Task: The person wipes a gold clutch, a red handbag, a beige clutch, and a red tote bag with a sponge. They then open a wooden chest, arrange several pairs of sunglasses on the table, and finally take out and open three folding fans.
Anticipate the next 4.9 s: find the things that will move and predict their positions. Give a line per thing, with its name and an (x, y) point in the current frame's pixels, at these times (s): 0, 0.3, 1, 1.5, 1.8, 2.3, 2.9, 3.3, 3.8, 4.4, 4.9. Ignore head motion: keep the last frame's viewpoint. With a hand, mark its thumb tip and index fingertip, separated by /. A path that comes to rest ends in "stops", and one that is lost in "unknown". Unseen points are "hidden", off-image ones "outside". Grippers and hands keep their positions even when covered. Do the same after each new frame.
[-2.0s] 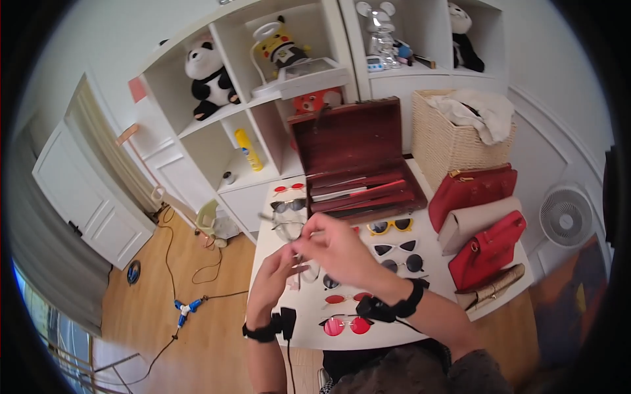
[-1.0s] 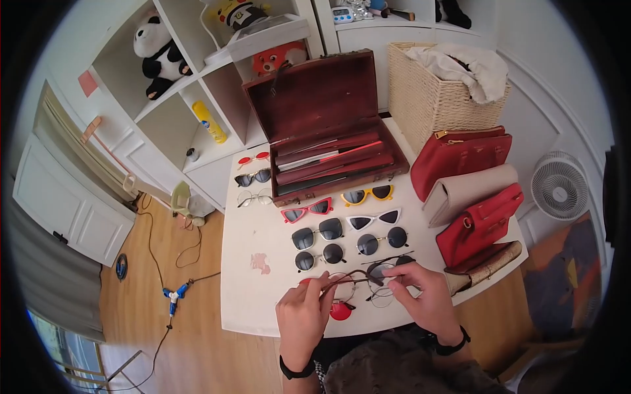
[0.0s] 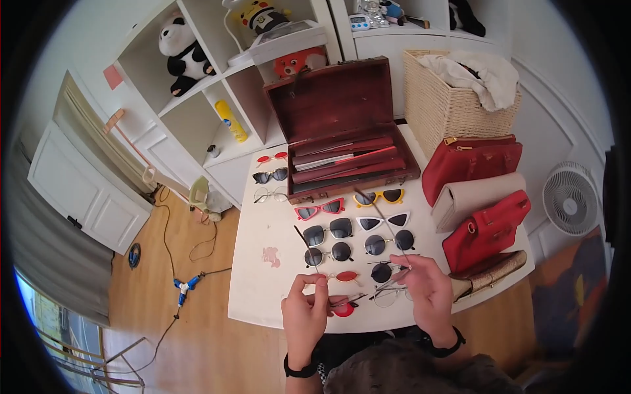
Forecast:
round clear eyeglasses with dark wire frame: (367, 294) (360, 290) (348, 280) (312, 275) (263, 232) (270, 221) (272, 210) (269, 216) stops
square dark sunglasses: (327, 231) (327, 231) (327, 231) (327, 231) (327, 231) (327, 231) (327, 231) (327, 231) (327, 231) (303, 232) (258, 239)
left hand: (324, 279)/(322, 284) (326, 281)/(326, 287) (323, 292)/(325, 286) (306, 278)/(290, 244) (268, 227)/(244, 221) (275, 217)/(244, 220) (273, 211)/(253, 204) (272, 221)/(265, 215) (319, 242)/(319, 230) (297, 244)/(296, 229) (254, 250)/(254, 234)
right hand: (401, 278)/(404, 258) (378, 280)/(389, 245) (368, 277)/(372, 256) (326, 286)/(334, 250) (318, 268)/(322, 239) (356, 163)/(357, 160) (348, 183)/(357, 178) stops

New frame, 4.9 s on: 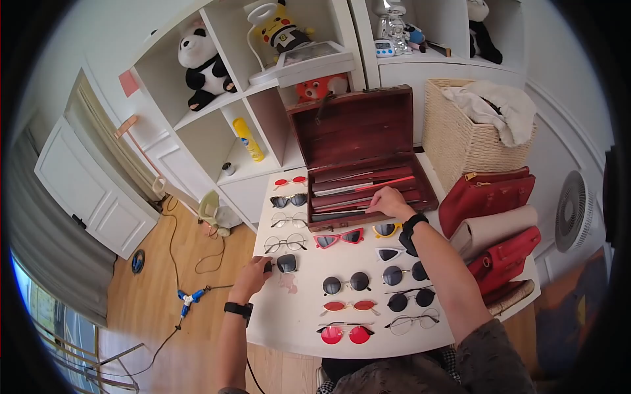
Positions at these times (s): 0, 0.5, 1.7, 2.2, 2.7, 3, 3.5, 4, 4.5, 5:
round black sunglasses with metal frame: (345, 283) (345, 283) (346, 284) (327, 288) (270, 296) stops
clear eyeglasses with thin silver frame: (414, 322) (414, 322) (414, 322) (414, 322) (414, 322) (414, 321) (396, 309) (332, 260) (338, 264) (333, 261)
left hand: (271, 275)/(271, 259) (334, 277)/(337, 260) (339, 290)/(349, 269) (318, 293)/(329, 280) (266, 302)/(271, 288) (259, 281)/(254, 259) (264, 281)/(264, 260) (269, 282)/(259, 260) (275, 291)/(266, 270) (288, 294)/(283, 274)
right hand: (368, 213)/(375, 207) (362, 197)/(365, 195) (334, 227)/(334, 223) (376, 279)/(378, 272) (422, 317)/(419, 303) (420, 320)/(420, 312) (404, 311)/(408, 307) (340, 264)/(344, 256) (344, 263)/(345, 261) (336, 257)/(333, 253)

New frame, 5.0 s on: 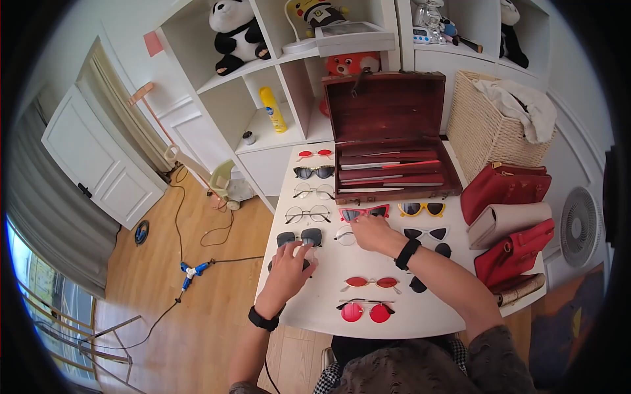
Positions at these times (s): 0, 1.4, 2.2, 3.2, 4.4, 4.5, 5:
narrow oval red sunglasses: (372, 282) (354, 260) (353, 260) (353, 260) (351, 275) (357, 271) (364, 260)
round red-lens sunglasses: (366, 312) (366, 312) (356, 311) (281, 297) stops
round blue-gray sunglasses: (429, 254) (429, 254) (418, 258) (354, 287) (384, 292) (382, 299) (359, 287)
left hand: (313, 265)/(309, 244) (345, 263)/(348, 255) (350, 314)/(359, 298) (321, 305)/(317, 276) (345, 292)/(341, 281) (348, 280)/(345, 272) (345, 270)/(345, 251)
right hand: (361, 232)/(358, 228) (432, 248)/(430, 249) (419, 249)/(418, 250) (360, 284)/(359, 277) (392, 294)/(391, 287) (389, 298)/(387, 292) (367, 286)/(363, 279)

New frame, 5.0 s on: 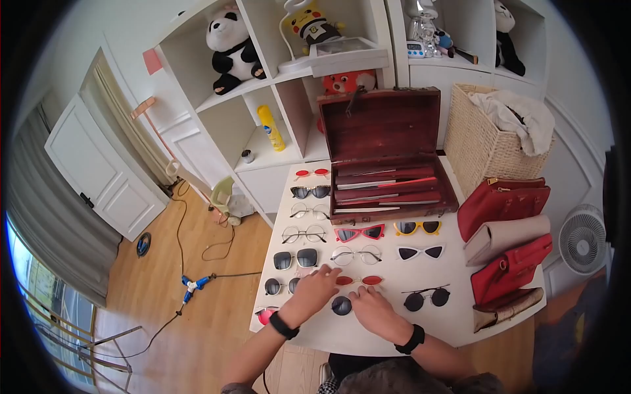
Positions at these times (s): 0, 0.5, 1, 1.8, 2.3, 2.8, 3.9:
round black sunglasses with brow bar: (427, 299) (427, 299) (426, 303) (339, 334) stops
left hand: (338, 290)/(339, 271) (293, 326)/(298, 304) (290, 323)/(298, 308) (312, 341)/(316, 313) (319, 342)/(329, 323) (325, 342)/(337, 319) (328, 337)/(337, 320)
right hand: (360, 305)/(357, 298) (371, 304)/(370, 293) (435, 293)/(433, 290) (348, 337)/(343, 320) (341, 338)/(343, 323) (376, 276)/(379, 263) (377, 208)/(386, 206)

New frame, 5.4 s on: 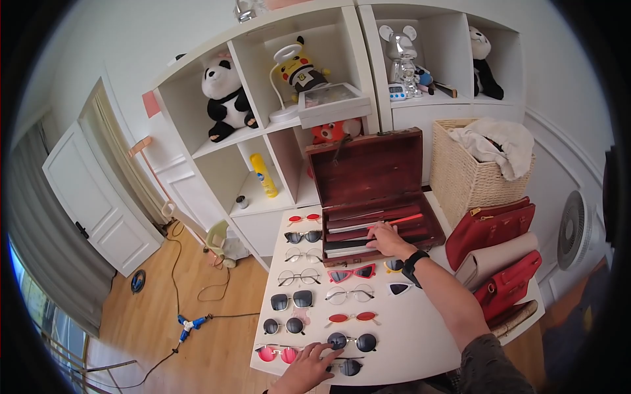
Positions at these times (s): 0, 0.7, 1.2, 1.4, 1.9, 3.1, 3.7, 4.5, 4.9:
white folding fan with black ribs and calligraphy: (365, 242) (284, 286) (346, 292) (359, 286) (374, 292) (340, 297) (325, 305) (333, 296) (362, 275)
left hand: (332, 373)/(340, 348) (321, 334)/(294, 312) (366, 340)/(361, 331) (384, 337)/(379, 325) (387, 328)/(377, 321) (376, 334)/(358, 316) (383, 332)/(369, 312) (379, 339)/(371, 329) (384, 335)/(372, 318)
right hand: (368, 246)/(370, 239) (297, 301)/(298, 288) (368, 355)/(370, 323) (390, 350)/(394, 331) (399, 353)/(400, 345) (396, 342)/(381, 353) (387, 347)/(396, 325) (395, 346)/(381, 349) (403, 335)/(393, 341)

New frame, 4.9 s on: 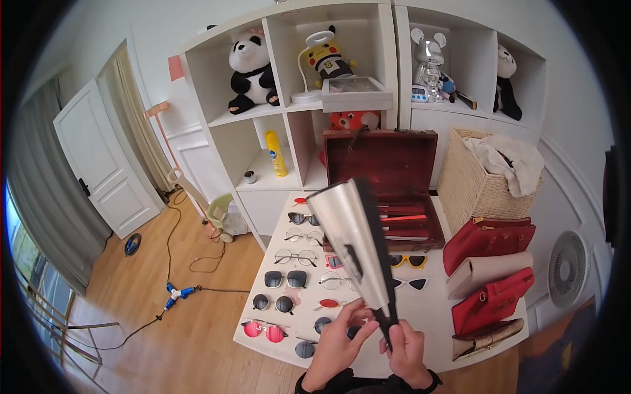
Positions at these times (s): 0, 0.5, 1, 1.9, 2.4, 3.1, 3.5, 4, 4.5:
white folding fan with black ribs and calligraphy: (363, 259) (424, 185) (375, 198) (319, 192) (359, 239) (350, 261) stops
left hand: (376, 322)/(366, 304) (360, 326)/(354, 305) (349, 306)/(346, 284) (284, 299)/(275, 299) (370, 318)/(368, 306) (360, 333)/(354, 319) (359, 339)/(351, 321) (360, 338)/(355, 326) (363, 335)/(358, 325)
right hand: (394, 325)/(383, 331) (459, 282)/(457, 280) (460, 260)/(441, 260) (390, 252)/(378, 255) (406, 299)/(399, 296) (386, 325)/(385, 327) (381, 327)/(382, 325) stops

